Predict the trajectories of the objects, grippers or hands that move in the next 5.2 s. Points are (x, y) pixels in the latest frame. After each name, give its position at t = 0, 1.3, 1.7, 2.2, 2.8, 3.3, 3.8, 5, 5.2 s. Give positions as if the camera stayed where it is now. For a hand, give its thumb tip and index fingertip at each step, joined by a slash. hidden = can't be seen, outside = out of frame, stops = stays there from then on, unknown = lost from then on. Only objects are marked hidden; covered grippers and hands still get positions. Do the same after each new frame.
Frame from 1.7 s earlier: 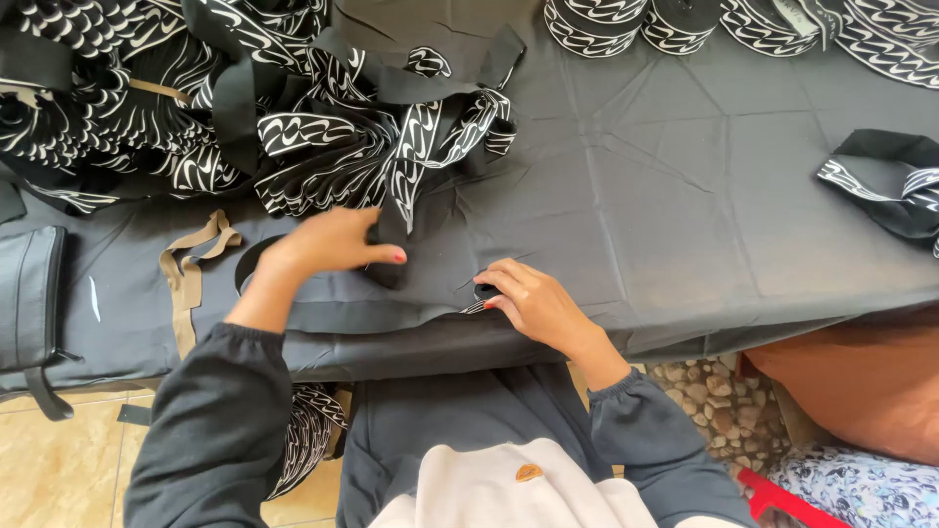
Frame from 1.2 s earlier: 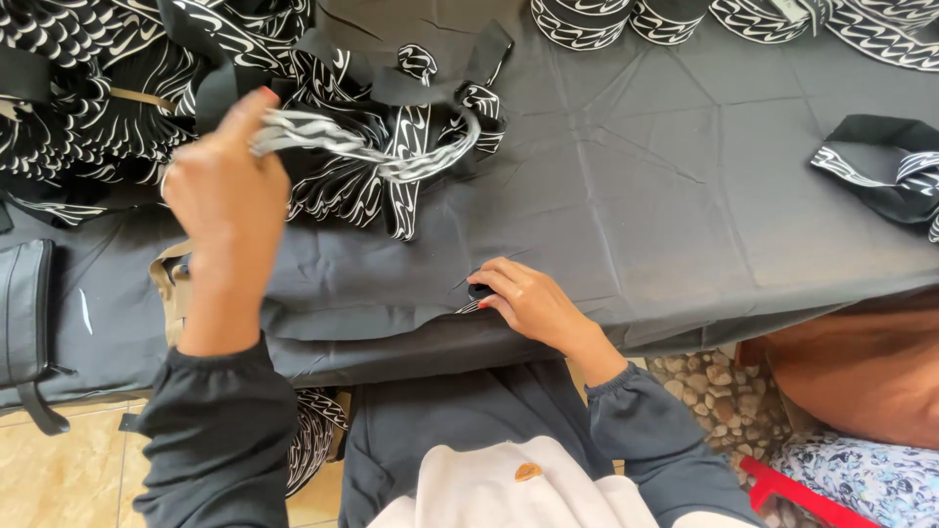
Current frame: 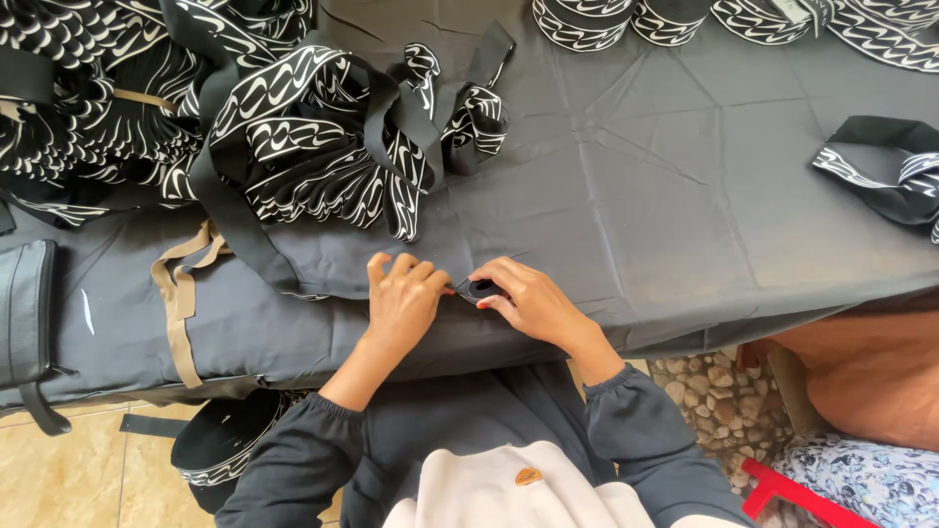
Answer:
left hand: (444, 287)/(441, 286) (464, 307)/(448, 279) (493, 347)/(468, 304) (462, 314)/(461, 288) (469, 299)/(461, 287) (462, 297)/(460, 293) (467, 300)/(463, 277) stops
right hand: (478, 299)/(474, 279) (474, 297)/(470, 280) (473, 299)/(470, 281) (474, 303)/(470, 279) (463, 314)/(491, 268) (466, 308)/(471, 279) (474, 305)/(480, 268) (468, 305)/(470, 271) (471, 304)/(471, 269)

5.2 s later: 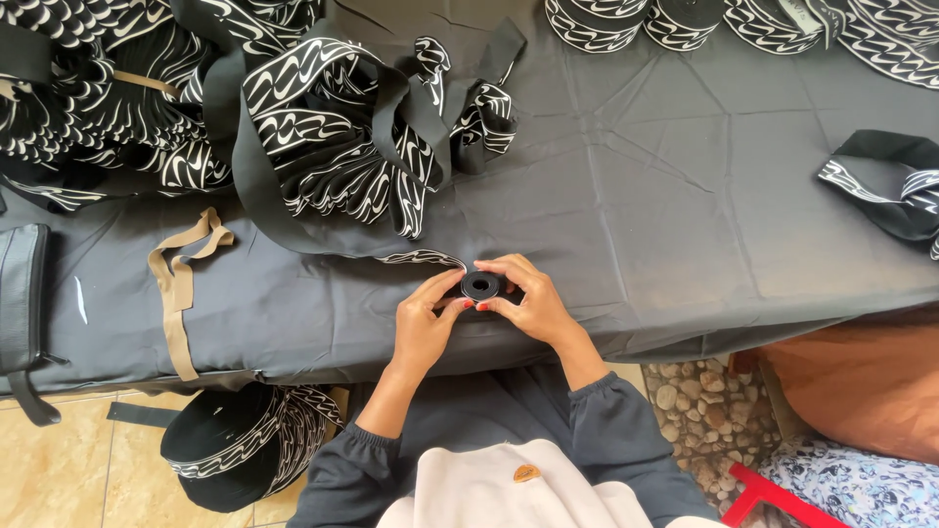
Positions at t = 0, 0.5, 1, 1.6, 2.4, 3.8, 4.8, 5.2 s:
left hand: (470, 299)/(464, 273) (466, 299)/(466, 271) (458, 292)/(461, 276) (470, 302)/(456, 287) (468, 299)/(464, 275) (475, 301)/(462, 293) (480, 304)/(461, 274) (483, 306)/(472, 270)

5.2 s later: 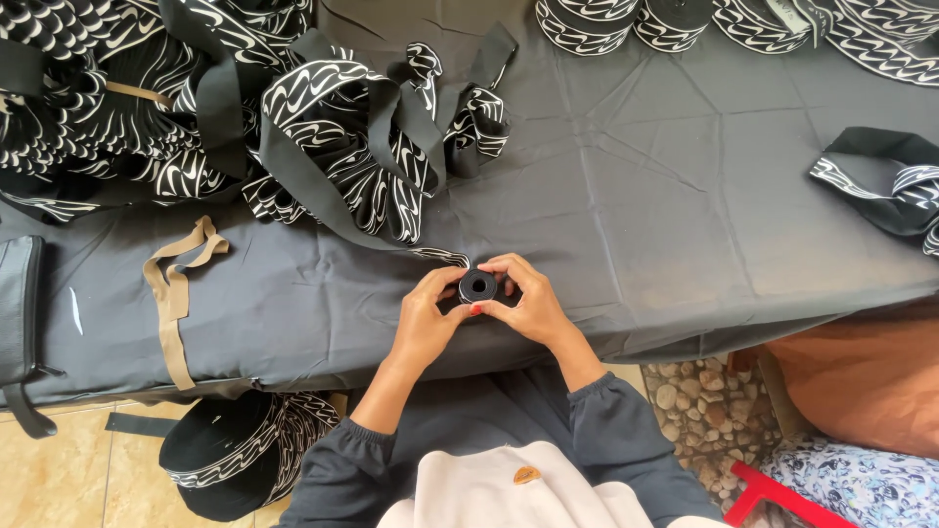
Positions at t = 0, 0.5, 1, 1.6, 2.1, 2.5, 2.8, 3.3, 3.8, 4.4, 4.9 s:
left hand: (480, 309)/(468, 274) (476, 309)/(468, 271) (473, 301)/(474, 268) (472, 307)/(446, 263) (468, 311)/(435, 251) (471, 310)/(438, 251) (475, 308)/(453, 285) (462, 292)/(460, 269) (464, 293)/(457, 263) (469, 303)/(462, 270) (468, 301)/(456, 272)
right hand: (471, 305)/(480, 269) (478, 303)/(484, 261) (478, 299)/(487, 273) (465, 326)/(467, 266) (451, 337)/(457, 269) (460, 326)/(468, 264) (473, 312)/(484, 264) (476, 297)/(477, 263) (477, 291)/(477, 256) (475, 303)/(473, 265) (478, 295)/(484, 267)

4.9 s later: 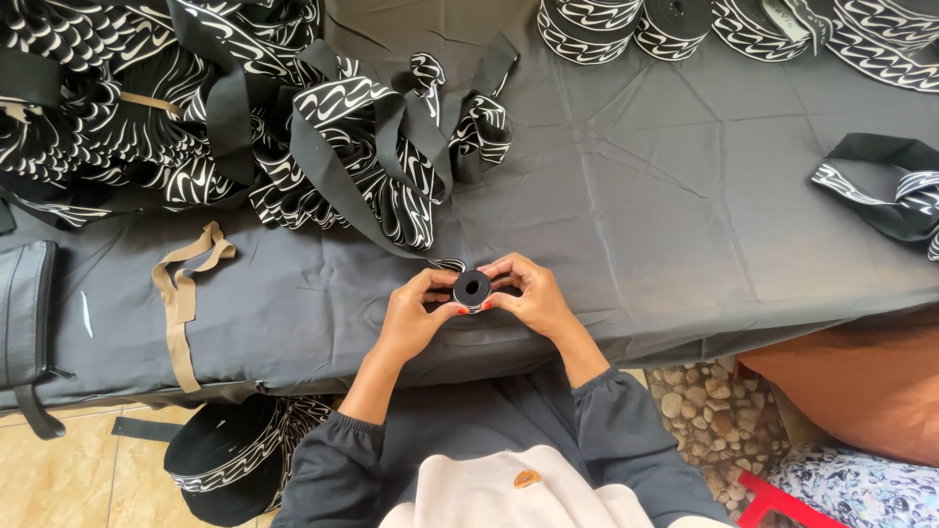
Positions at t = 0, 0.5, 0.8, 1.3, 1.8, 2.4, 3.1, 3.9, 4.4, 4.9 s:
right hand: (479, 303)/(484, 275) (469, 311)/(479, 275) (478, 303)/(472, 270) (483, 293)/(485, 274) (471, 314)/(482, 274) (478, 301)/(474, 268) (467, 315)/(475, 272) (477, 296)/(465, 268) (472, 304)/(469, 264) (482, 295)/(490, 247)

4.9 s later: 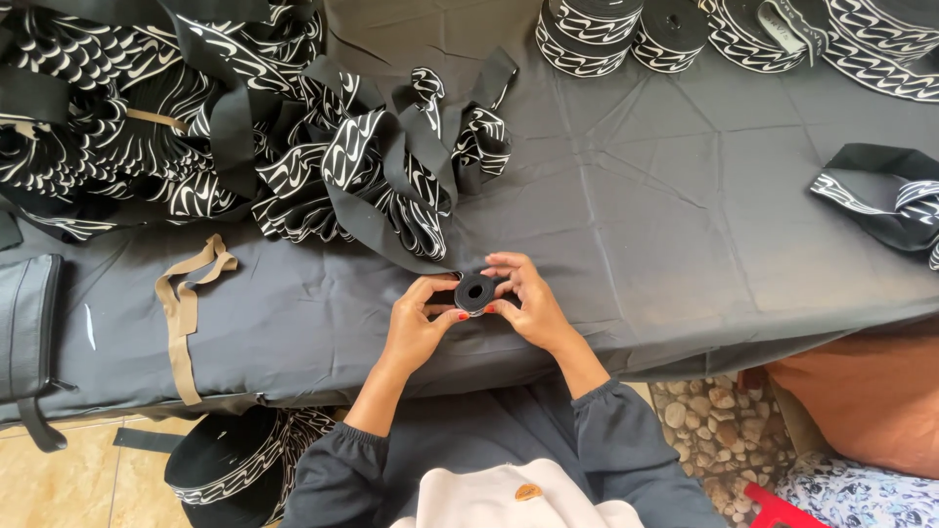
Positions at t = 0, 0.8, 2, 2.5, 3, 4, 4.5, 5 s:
left hand: (470, 312)/(460, 283) (456, 302)/(454, 279) (458, 301)/(459, 283) (464, 298)/(453, 290) (463, 331)/(460, 301) (479, 340)/(461, 302) (458, 319)/(458, 286) (460, 314)/(452, 285)
right hand: (483, 304)/(490, 256) (479, 304)/(484, 269) (475, 313)/(473, 275) (468, 316)/(467, 283) (470, 320)/(471, 284) (471, 324)/(474, 268) (467, 325)/(469, 284) (476, 310)/(490, 275)

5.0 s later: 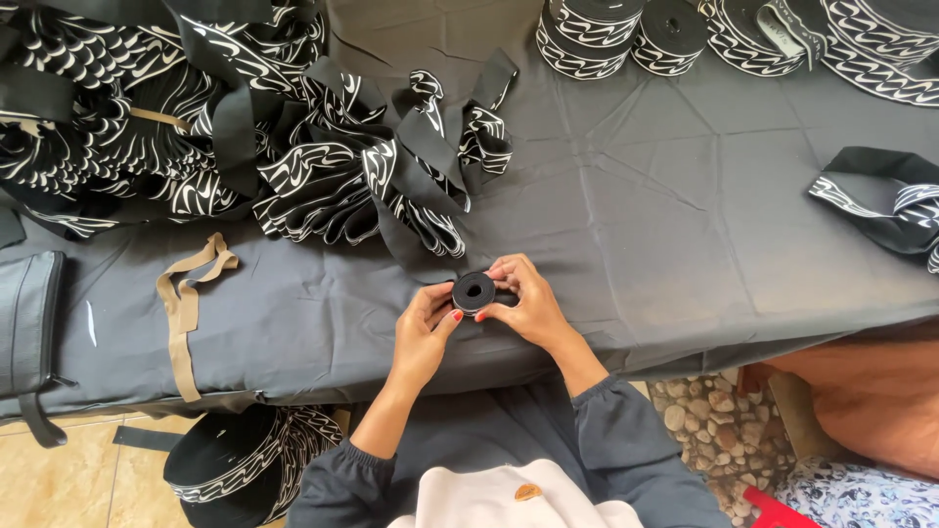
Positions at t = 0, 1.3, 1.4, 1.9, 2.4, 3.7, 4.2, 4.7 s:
right hand: (476, 310)/(490, 275) (472, 330)/(470, 283) (474, 328)/(476, 283) (475, 325)/(473, 284) (478, 319)/(477, 285) (463, 330)/(464, 286) (470, 330)/(470, 277) (477, 314)/(480, 282)

